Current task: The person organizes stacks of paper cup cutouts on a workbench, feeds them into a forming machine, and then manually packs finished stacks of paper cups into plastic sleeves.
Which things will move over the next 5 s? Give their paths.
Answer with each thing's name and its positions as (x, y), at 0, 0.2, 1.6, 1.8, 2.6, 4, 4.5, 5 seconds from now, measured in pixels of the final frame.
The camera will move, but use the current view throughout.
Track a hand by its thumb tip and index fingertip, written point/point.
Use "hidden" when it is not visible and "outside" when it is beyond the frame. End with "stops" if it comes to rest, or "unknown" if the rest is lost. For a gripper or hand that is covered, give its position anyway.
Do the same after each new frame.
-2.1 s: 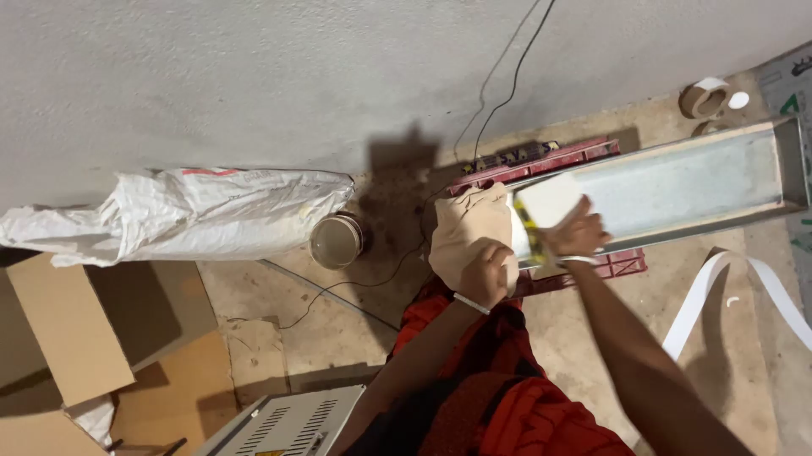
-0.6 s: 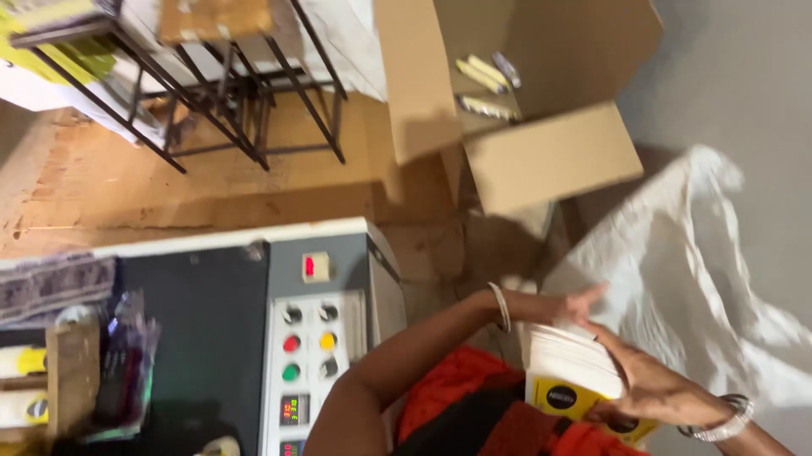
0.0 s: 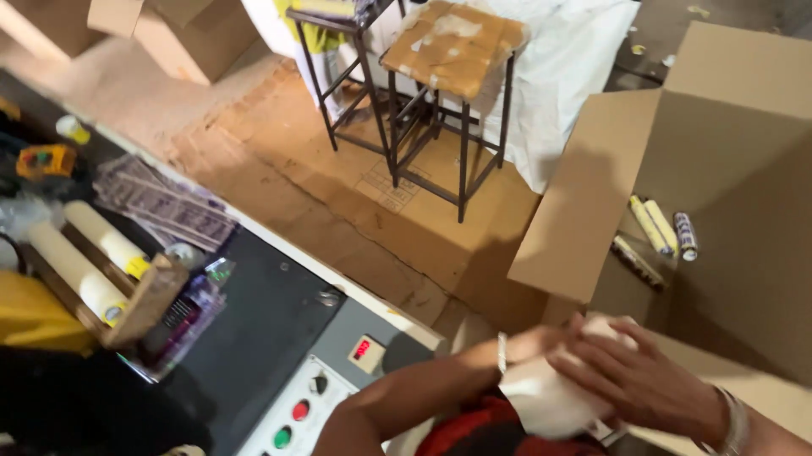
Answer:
thick stack of paper cup cutouts: (561, 386) (552, 322) (417, 124) (407, 129) (278, 232) (277, 271) (261, 262) (259, 257)
left hand: (574, 318)/(603, 334) (537, 260)/(570, 268) (389, 110)/(413, 102) (379, 122)/(399, 113) (286, 245)/(282, 297) (276, 309)/(281, 338) (263, 258)/(244, 310) (294, 244)/(244, 288)
right hand: (598, 433)/(561, 365) (567, 334)/(539, 293) unknown

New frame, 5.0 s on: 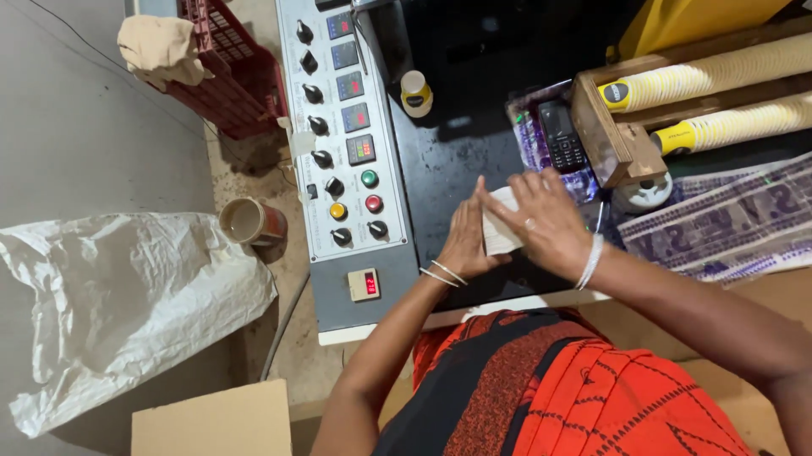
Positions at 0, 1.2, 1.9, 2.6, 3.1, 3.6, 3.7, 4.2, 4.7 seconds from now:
thick stack of paper cup cutouts: (502, 220) (495, 220) (485, 214) (481, 204) (480, 194) (480, 193) (482, 193) (482, 196) (485, 188)
single white paper cup cutout: hidden hidden hidden (519, 153) (514, 119) (485, 199) (484, 199) (483, 195) hidden
left hand: (506, 261)/(478, 183) (478, 255)/(456, 177) (473, 281)/(456, 180) (455, 211)/(450, 198) (445, 205)/(418, 189) (469, 233)/(440, 161) (470, 240)/(448, 163) (470, 232)/(454, 170) (434, 178)/(410, 167)
right hand: (515, 251)/(481, 188) (516, 267)/(520, 183) (515, 249)/(512, 186) (512, 198)/(509, 182) (519, 159)/(517, 141) (514, 212)/(505, 153) (513, 224)/(493, 156) (497, 221)/(491, 168) (506, 198)/(559, 139)

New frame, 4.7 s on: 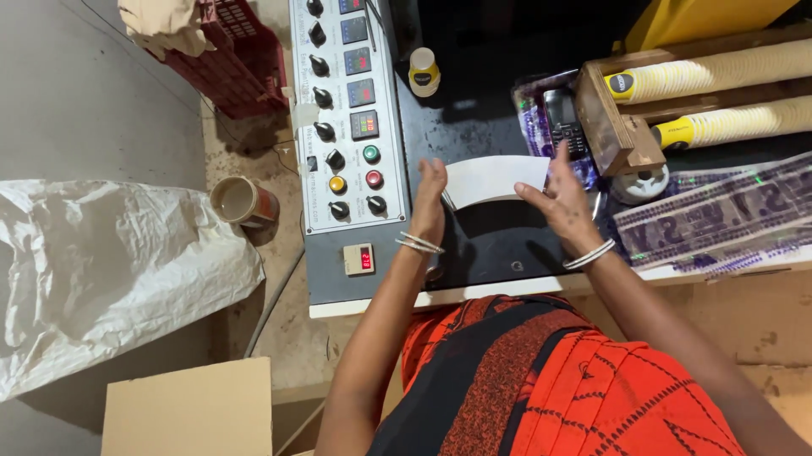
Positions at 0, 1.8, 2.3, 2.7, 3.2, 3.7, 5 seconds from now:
thick stack of paper cup cutouts: (496, 180) (563, 107) (563, 107) (563, 107) (563, 107) (546, 112) (560, 53)
right hand: (516, 190)/(570, 137) outside unknown

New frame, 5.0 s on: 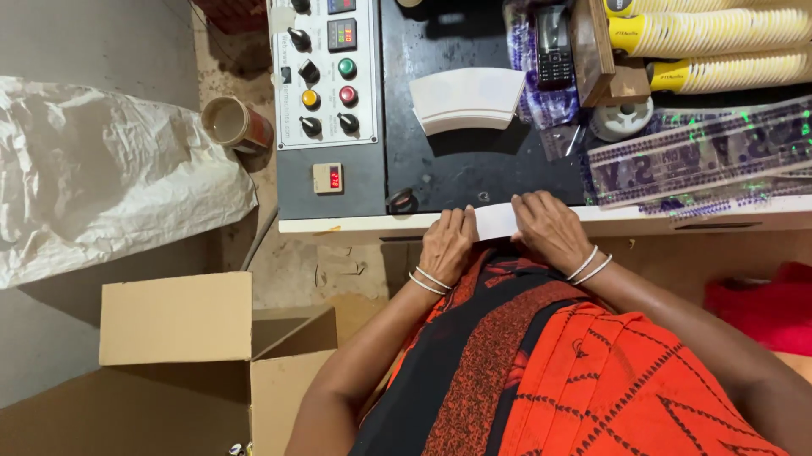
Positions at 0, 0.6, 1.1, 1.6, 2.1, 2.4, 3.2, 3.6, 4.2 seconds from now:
thin bundle of paper cup cutouts: (496, 220) (493, 189) (467, 170) stops
thin bundle of paper cup cutouts: hidden hidden hidden (493, 111) (485, 216) (483, 176) hidden hidden hidden
thin bundle of paper cup cutouts: hidden hidden hidden hidden hidden hidden (487, 81) (504, 230) (500, 223)
left hand: (480, 235)/(466, 207) (458, 197)/(460, 192) (447, 127)/(456, 73) (450, 131)/(458, 104) (479, 232)/(462, 203) (450, 182)/(455, 175) (451, 97)/(463, 66) (470, 243)/(477, 213) (468, 227)/(470, 210)
right hand: (513, 238)/(515, 194) (516, 198)/(517, 185) (500, 131)/(510, 68) (505, 144)/(518, 93) (512, 223)/(509, 192) (509, 189)/(513, 176) (500, 111)/(509, 60) (514, 243)/(519, 198) (523, 227)/(525, 207)

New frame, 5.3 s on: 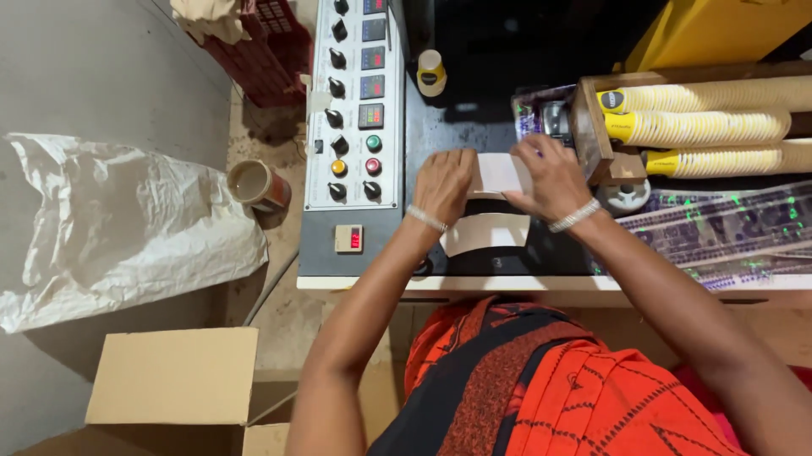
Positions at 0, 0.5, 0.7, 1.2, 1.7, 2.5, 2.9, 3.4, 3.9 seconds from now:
thin bundle of paper cup cutouts: (497, 172) (492, 271) (497, 271) hidden hidden hidden hidden hidden hidden
thin bundle of paper cup cutouts: hidden hidden hidden hidden (484, 174) (496, 279) (473, 228) hidden hidden
thin bundle of paper cup cutouts: hidden hidden hidden hidden hidden hidden hidden (478, 176) (507, 278)
left hand: (456, 181)/(469, 161) (484, 289)/(470, 261) (467, 271)/(467, 270) (465, 211)/(455, 171) (451, 184)/(460, 162) (469, 283)/(471, 275) (448, 239)/(449, 216) (443, 193)/(458, 162) (482, 300)/(483, 263)
right hand: (509, 196)/(518, 152) (517, 280)/(512, 250) (519, 283)/(523, 270) (493, 233)/(499, 180) (497, 198)/(504, 159) (514, 292)/(517, 263) (492, 249)/(503, 219) (492, 204)/(499, 166) (519, 290)/(523, 253)

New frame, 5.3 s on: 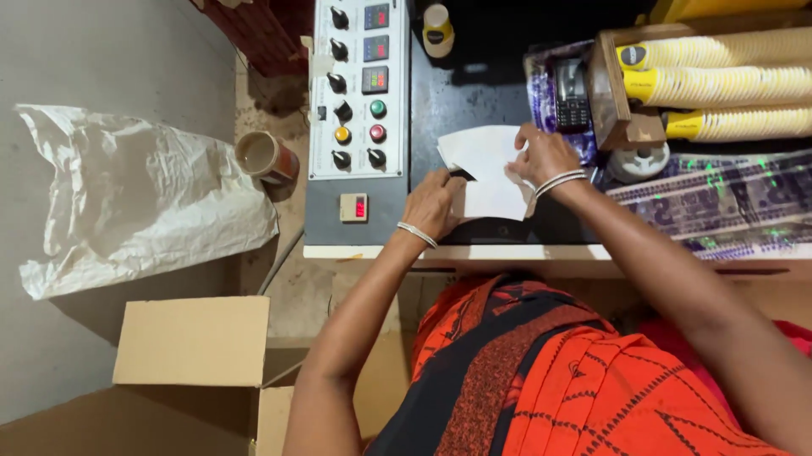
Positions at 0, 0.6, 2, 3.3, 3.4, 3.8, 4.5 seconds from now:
thin bundle of paper cup cutouts: hidden hidden hidden (486, 144) (484, 148) (520, 207) (508, 243)
left hand: (456, 211)/(461, 182) (464, 182)/(449, 137) (484, 275)/(491, 245) (465, 162)/(473, 124) (458, 165)/(471, 130) (481, 228)/(488, 189) (488, 250)/(487, 239)
right hand: (507, 166)/(520, 150) (501, 150)/(508, 117) (534, 280)/(534, 233) (495, 167)/(507, 133) (496, 165)/(507, 133) (529, 229)/(534, 182) (530, 255)/(530, 234)

